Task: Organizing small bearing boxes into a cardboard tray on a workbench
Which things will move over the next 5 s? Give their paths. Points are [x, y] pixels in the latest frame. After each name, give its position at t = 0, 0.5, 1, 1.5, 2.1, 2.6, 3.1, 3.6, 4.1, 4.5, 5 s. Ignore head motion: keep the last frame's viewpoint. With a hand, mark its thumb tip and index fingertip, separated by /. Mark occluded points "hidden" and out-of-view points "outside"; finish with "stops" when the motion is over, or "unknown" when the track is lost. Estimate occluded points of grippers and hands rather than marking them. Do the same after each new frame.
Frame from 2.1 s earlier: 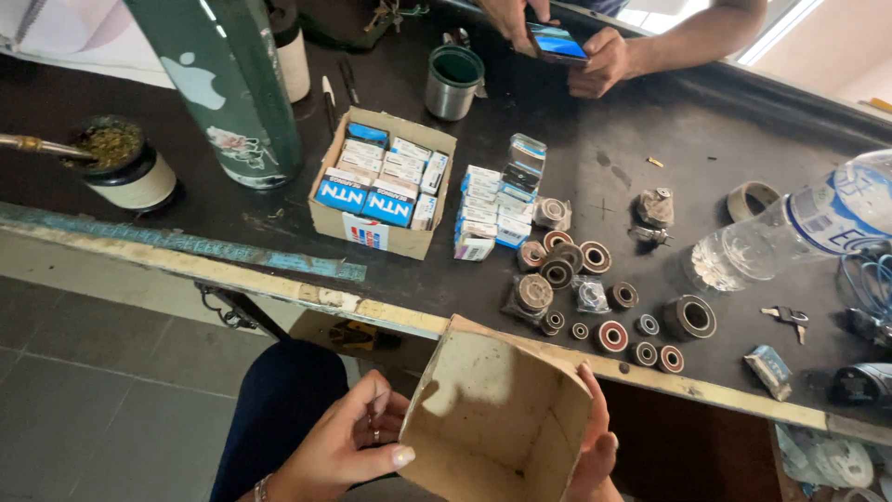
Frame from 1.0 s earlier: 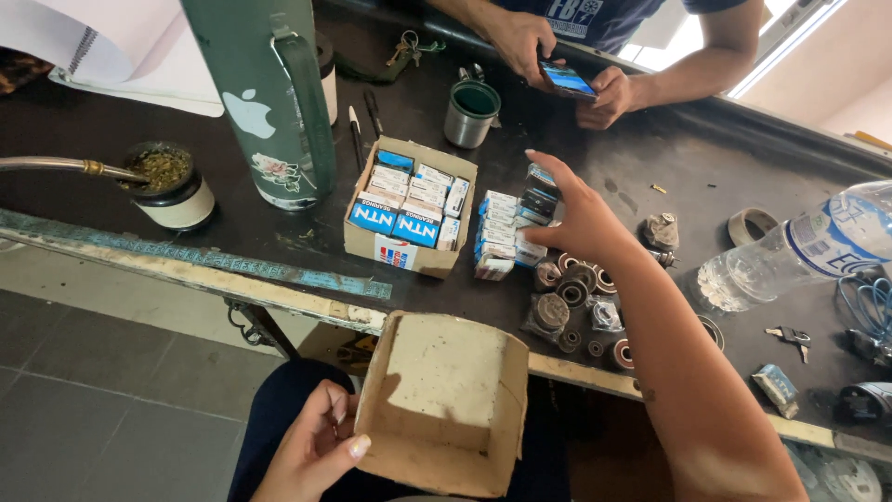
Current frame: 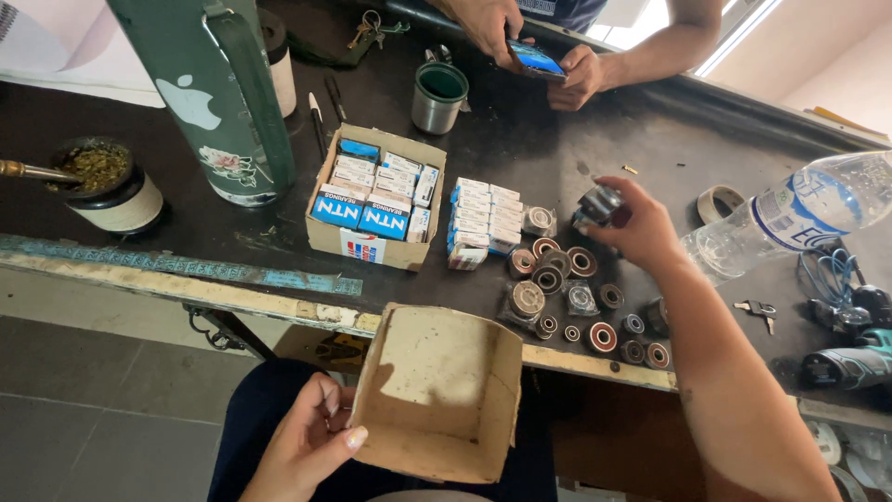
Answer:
open brown cardboard tray: [438, 393] [435, 390] [433, 394] [441, 376] [460, 345] [451, 333] [449, 329] [449, 329] [446, 333] [443, 328] [439, 328]
long row of white and blue bearing boxes: [468, 223] [468, 223] [462, 226] [461, 225] [439, 361] [414, 354] [413, 347] [413, 346] [412, 343] [404, 341] [405, 348]
left hand: [360, 425]/[327, 420] [360, 424]/[324, 420] [355, 432]/[319, 428] [368, 417]/[330, 430] [412, 409]/[374, 411] [408, 397]/[388, 403] [411, 392]/[389, 398] [415, 394]/[388, 398] [418, 399]/[385, 399] [412, 400]/[380, 393] [411, 402]/[376, 393]
right hand: [586, 233]/[596, 184] [584, 252]/[568, 163] [465, 273]/[450, 164] [462, 270]/[448, 187] [425, 418]/[414, 327] [422, 407]/[393, 324] [418, 407]/[392, 313] [421, 408]/[390, 317] [459, 372]/[433, 297] [439, 375]/[430, 336] [434, 337]/[420, 317]

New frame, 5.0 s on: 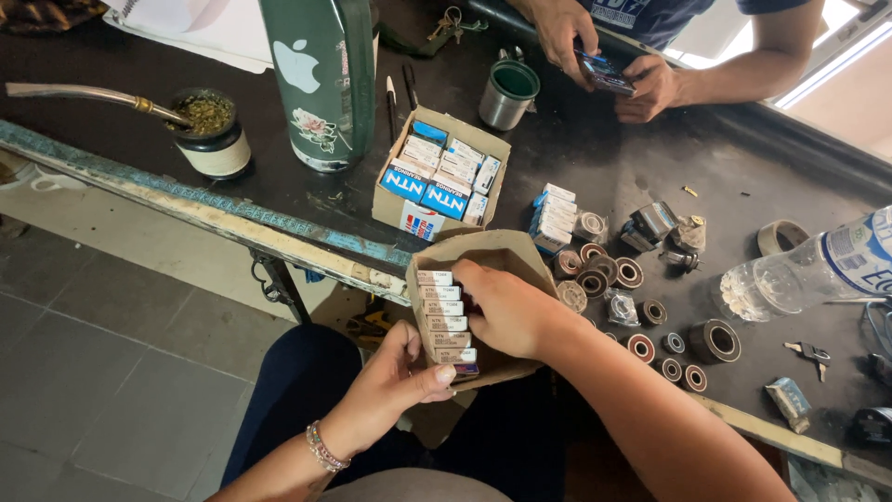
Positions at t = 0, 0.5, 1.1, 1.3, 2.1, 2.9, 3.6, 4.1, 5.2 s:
short row of white and blue bearing boxes: [553, 218] [553, 218] [553, 218] [553, 218] [553, 218] [545, 246] [487, 312] [487, 324] [486, 341]
left hand: [446, 372]/[413, 360] [444, 377]/[414, 362] [445, 386]/[444, 341] [440, 381]/[437, 344] [428, 340]/[417, 342] [434, 339]/[422, 338] [437, 335]/[421, 340] [439, 335]/[418, 340] [433, 392]/[451, 332]
right hand: [475, 316]/[464, 296] [473, 293]/[443, 256] [483, 297]/[434, 282] [459, 297]/[429, 282] [532, 264]/[514, 242] [558, 298]/[562, 187] [490, 361]/[474, 279] [495, 341]/[471, 285] [574, 424]/[586, 298]

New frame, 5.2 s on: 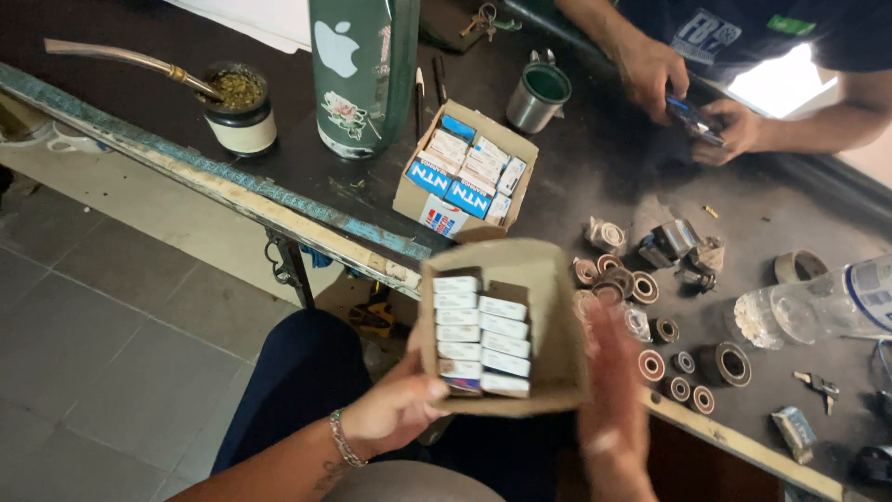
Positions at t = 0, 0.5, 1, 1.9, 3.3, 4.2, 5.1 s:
open brown cardboard tray: [502, 328] [515, 357] [501, 346] [501, 346] [501, 344] [516, 312] [519, 315]
long row of white and blue bearing boxes: [457, 332] [476, 364] [464, 350] [462, 350] [456, 350] [479, 323] [480, 324]
short row of white and blue bearing boxes: [505, 344] [526, 368] [499, 356] [501, 361] [499, 361] [516, 334] [519, 335]
left hand: [447, 391]/[467, 331] [469, 415]/[452, 323] [464, 391]/[427, 291] [465, 390]/[426, 288] [460, 381]/[414, 282] [474, 401]/[437, 282] [483, 394]/[440, 288]
right hand: [597, 437]/[611, 310] [599, 380]/[608, 323] [494, 366]/[497, 311] [510, 375]/[517, 304] [556, 395]/[535, 385] [547, 389]/[568, 349] [545, 391]/[591, 344]

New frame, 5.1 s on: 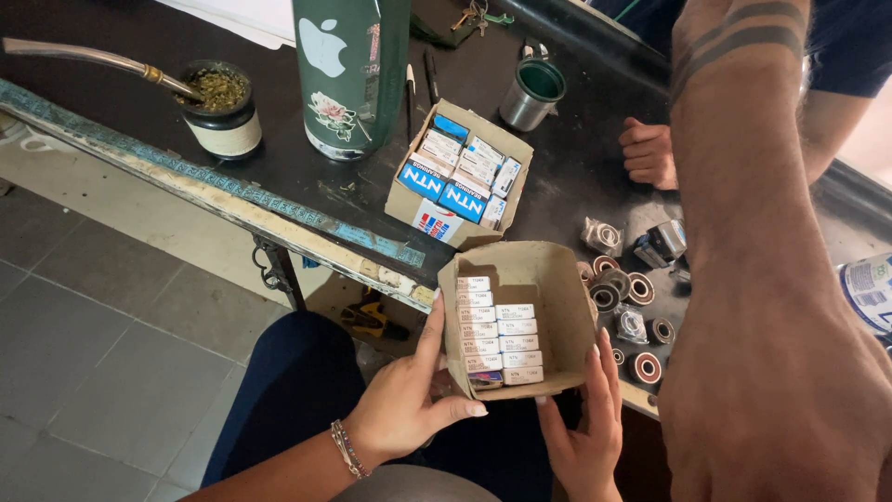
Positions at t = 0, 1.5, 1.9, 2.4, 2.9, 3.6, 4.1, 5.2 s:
long row of white and blue bearing boxes: [479, 330] [482, 326] [481, 327] [481, 326] [481, 324] [487, 310] stops
left hand: [484, 404]/[437, 295] [485, 400]/[438, 289] [484, 400]/[440, 290] [485, 397]/[439, 291] [483, 395]/[439, 291] [481, 365]/[451, 275] stops
right hand: [546, 397]/[593, 350] [547, 395]/[591, 355] [547, 395]/[591, 355] [545, 394]/[591, 354] [552, 394]/[587, 350] [667, 260]/[707, 212] [659, 262]/[655, 200] [636, 265]/[654, 215]

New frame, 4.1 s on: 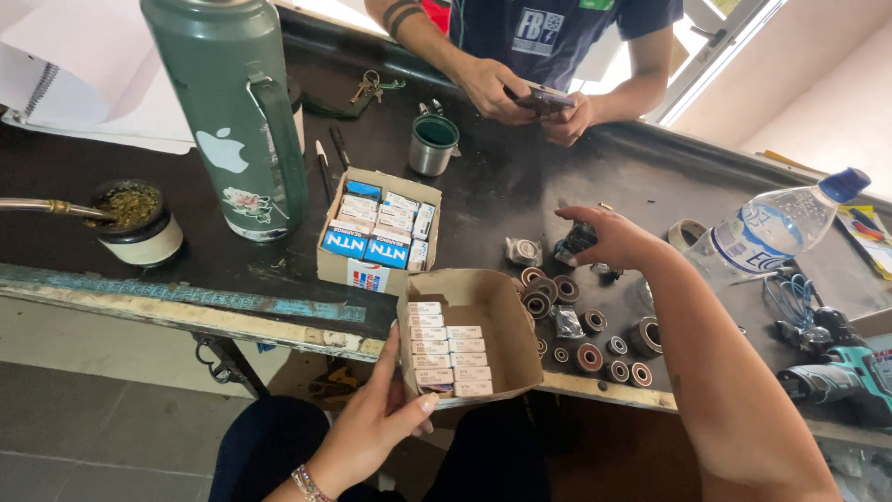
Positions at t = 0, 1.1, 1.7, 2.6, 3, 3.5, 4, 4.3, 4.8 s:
stack of black and blue bearing boxes: [576, 243] [561, 241] [484, 304] [488, 296] [486, 285] [489, 300] [486, 295] [475, 295] [469, 299]
left hand: [432, 399]/[393, 323] [433, 399]/[395, 325] [432, 396]/[396, 328] [539, 349]/[470, 225] [502, 318]/[455, 214] [477, 344]/[484, 230] [427, 332]/[445, 236] [425, 333]/[434, 234] [421, 324]/[430, 237]
right hand: [577, 263]/[559, 211] [550, 272]/[552, 227] [493, 322]/[470, 292] [479, 301]/[481, 257] [501, 336]/[493, 239] [501, 335]/[482, 267] [498, 329]/[482, 267] [490, 328]/[482, 270] [490, 336]/[462, 272]

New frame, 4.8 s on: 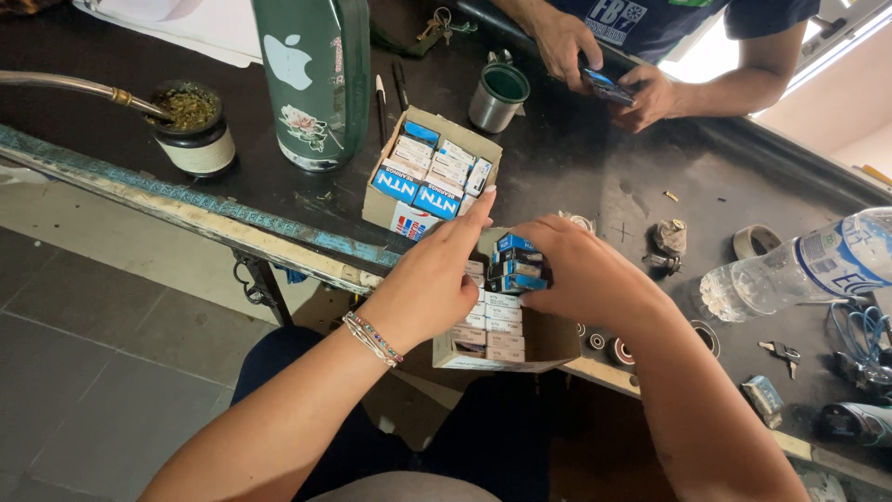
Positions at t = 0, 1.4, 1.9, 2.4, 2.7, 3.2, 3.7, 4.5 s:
stack of black and blue bearing boxes: [517, 265] [493, 260] [500, 270] [499, 271] [504, 277] stops
single small blue bearing box: [514, 243] [492, 250] [499, 251] [496, 252] [500, 252] [498, 249] [502, 244] [515, 252]
left hand: [465, 281]/[490, 191] [463, 273]/[488, 190] [460, 276]/[486, 191] [461, 274]/[488, 188] [461, 275]/[488, 191] [462, 274]/[488, 192] [462, 276]/[486, 190] [501, 269]/[505, 217]
right hand: [531, 307]/[513, 235] [512, 302]/[493, 257] [513, 282]/[515, 266] [509, 292]/[514, 263] [525, 265]/[520, 246] [510, 256]/[499, 257] [523, 240]/[510, 239] [511, 277]/[522, 232]

